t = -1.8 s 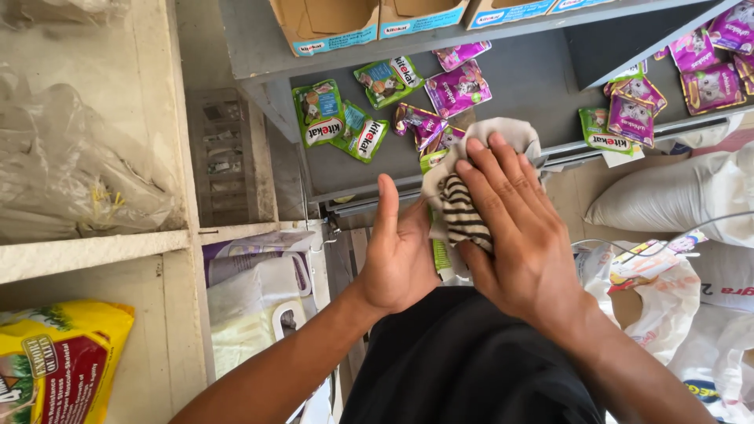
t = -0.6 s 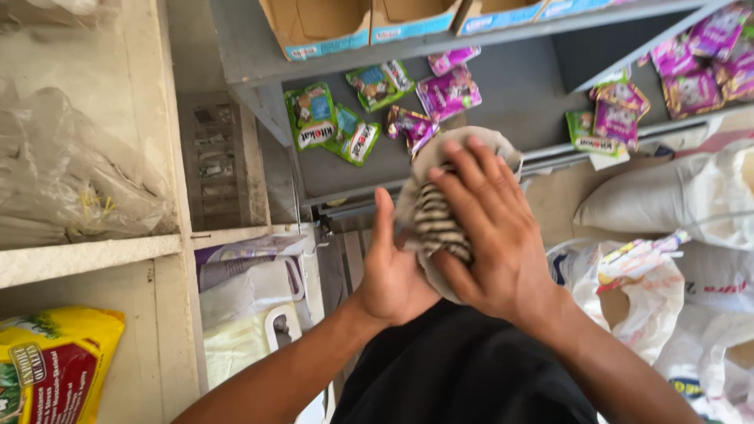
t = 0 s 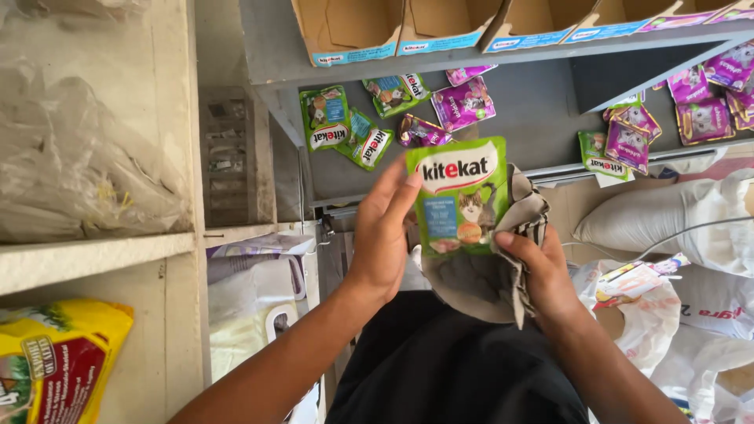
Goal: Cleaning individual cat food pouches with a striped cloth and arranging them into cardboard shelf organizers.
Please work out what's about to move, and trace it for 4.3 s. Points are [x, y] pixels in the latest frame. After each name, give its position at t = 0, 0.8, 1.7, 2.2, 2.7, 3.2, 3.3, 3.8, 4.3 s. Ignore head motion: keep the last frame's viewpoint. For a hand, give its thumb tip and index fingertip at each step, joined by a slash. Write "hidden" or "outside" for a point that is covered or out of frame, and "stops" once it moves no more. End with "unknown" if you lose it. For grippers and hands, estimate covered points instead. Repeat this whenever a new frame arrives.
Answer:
striped cloth: [501, 253] [429, 227] [523, 214] [481, 220] [494, 177] [485, 167] [479, 165] [456, 178] [453, 180]
green Kitekat pouch: [457, 198] [434, 167] [431, 174] [398, 164] outside outside outside [429, 6] [406, 8]
left hand: [422, 176]/[419, 146] [413, 185]/[423, 143] [404, 187]/[404, 150] [383, 172]/[388, 112] outside outside outside outside [449, 24]/[447, 17]
right hand: [496, 236]/[492, 230] [423, 235]/[420, 174] [488, 198]/[493, 188] [462, 200]/[462, 180] [485, 171]/[518, 105] [480, 176]/[476, 103] [475, 180]/[473, 107] [458, 193]/[448, 132] [455, 198]/[446, 139]

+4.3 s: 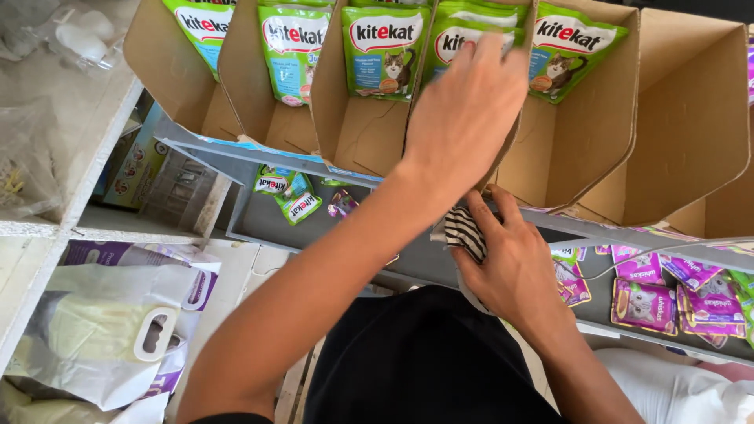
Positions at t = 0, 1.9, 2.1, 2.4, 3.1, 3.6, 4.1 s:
striped cloth: [463, 233] hidden [693, 322] [604, 263] [436, 220] [423, 237] [274, 309]
purple Whiskas pouch: [375, 229] [375, 229] [375, 229] [363, 217] [359, 212] [235, 292] hidden
left hand: [500, 79]/[499, 72] [393, 200]/[368, 190] [390, 202]/[368, 195] [386, 190]/[359, 184] [379, 197]/[373, 202] [364, 221]/[370, 221] [155, 405]/[169, 391]

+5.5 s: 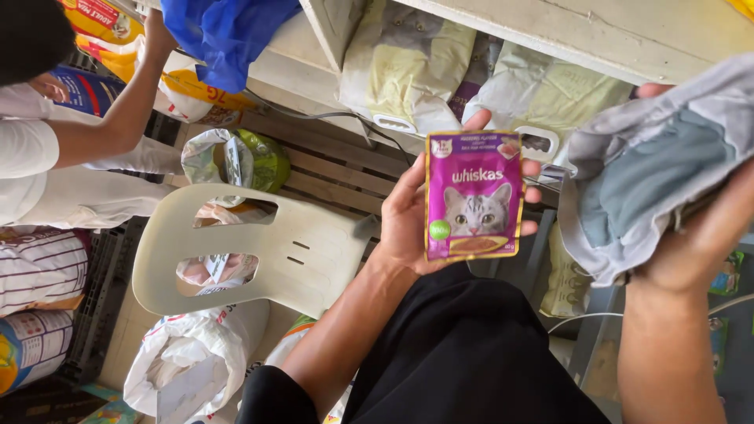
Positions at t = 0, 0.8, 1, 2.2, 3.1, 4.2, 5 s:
striped cloth: [654, 171] [546, 212] [568, 208] outside outside outside outside
purple Whiskas pouch: [474, 196] hidden hidden [753, 382] outside outside outside
left hand: [430, 155]/[491, 110] [515, 175]/[560, 184] [540, 168]/[591, 168] [746, 381]/outside outside outside outside
right hand: outside/[670, 94] [515, 227]/[556, 163] [521, 263]/[553, 186] outside outside outside outside

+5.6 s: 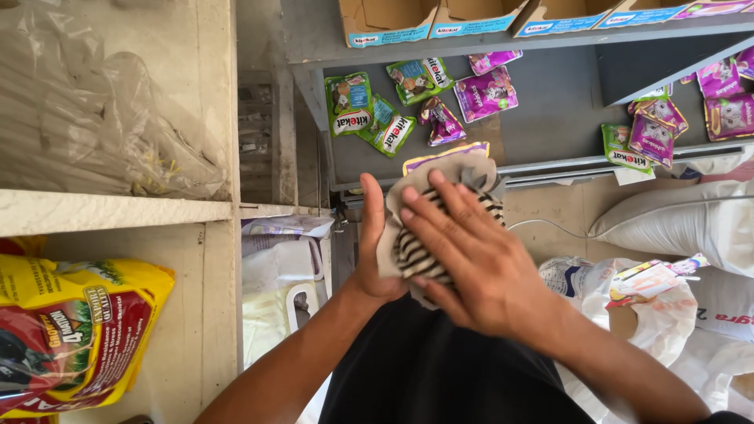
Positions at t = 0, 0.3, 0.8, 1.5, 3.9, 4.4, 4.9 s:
striped cloth: [434, 230] [429, 223] [432, 246] [448, 235] [466, 224] [457, 213] [448, 224]
purple Whiskas pouch: [448, 171] [441, 174] [431, 180] [438, 185] [418, 163] [411, 156] [403, 162]
left hand: [363, 182]/[446, 174] [365, 184]/[443, 170] [350, 178]/[442, 165] [365, 180]/[454, 175] [409, 192]/[436, 178] [405, 179]/[435, 167] [400, 196]/[429, 182]
right hand: [421, 264]/[415, 198] [422, 256]/[410, 197] [422, 277]/[424, 210] [440, 261]/[440, 196] unknown

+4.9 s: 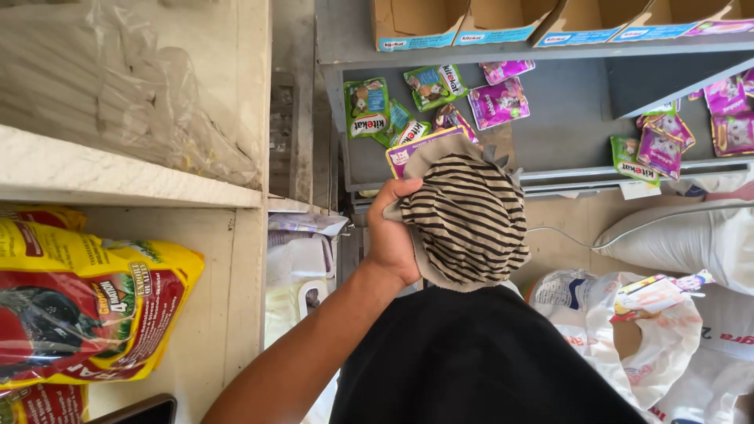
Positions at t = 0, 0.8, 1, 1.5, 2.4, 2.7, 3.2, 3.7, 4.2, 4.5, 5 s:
striped cloth: [463, 216] [445, 221] [459, 203] [446, 214] [453, 209] [468, 204] [458, 246] [459, 259] [481, 230] [491, 216] [470, 253]
purple Whiskas pouch: [422, 153] [439, 165] [440, 167] [447, 155] [431, 160] [449, 158] [442, 169] [440, 172] [440, 171] [444, 163] [456, 158]
left hand: [417, 186]/[446, 173] [394, 164]/[451, 144] [400, 168]/[454, 155] [392, 164]/[481, 148] [406, 159]/[478, 148] [419, 162]/[473, 155] [399, 155]/[461, 122] [396, 154]/[454, 119] [401, 157]/[464, 125] [403, 158]/[458, 147] [414, 149]/[474, 137]

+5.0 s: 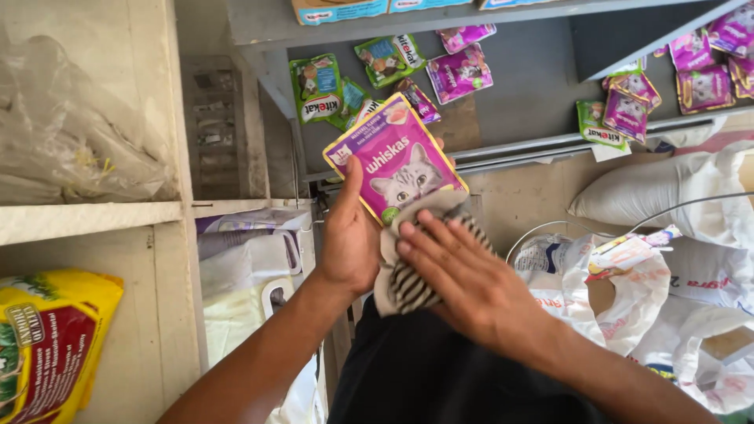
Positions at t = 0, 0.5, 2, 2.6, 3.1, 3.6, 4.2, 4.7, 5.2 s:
striped cloth: [424, 257] [434, 221] [441, 235] [456, 225] [427, 219] [410, 230] [420, 215] [414, 270] [426, 251]
purple Whiskas pouch: [396, 165] [387, 165] [401, 176] [405, 177] [415, 172] [422, 159] [383, 177] [411, 186] [413, 185]
left hand: [351, 161]/[410, 141] [349, 160]/[410, 137] [344, 171]/[402, 135] [348, 167]/[408, 140] [331, 177]/[433, 172] [330, 187]/[424, 181] [330, 184]/[427, 165] [329, 183]/[428, 170] [338, 187]/[431, 181]
right hand: [425, 296]/[408, 238] [435, 268]/[423, 206] [441, 282]/[431, 223] [468, 263]/[450, 208] [410, 277]/[413, 203] [395, 278]/[395, 203] [412, 262]/[406, 190] [413, 301]/[407, 230] [421, 286]/[419, 218]

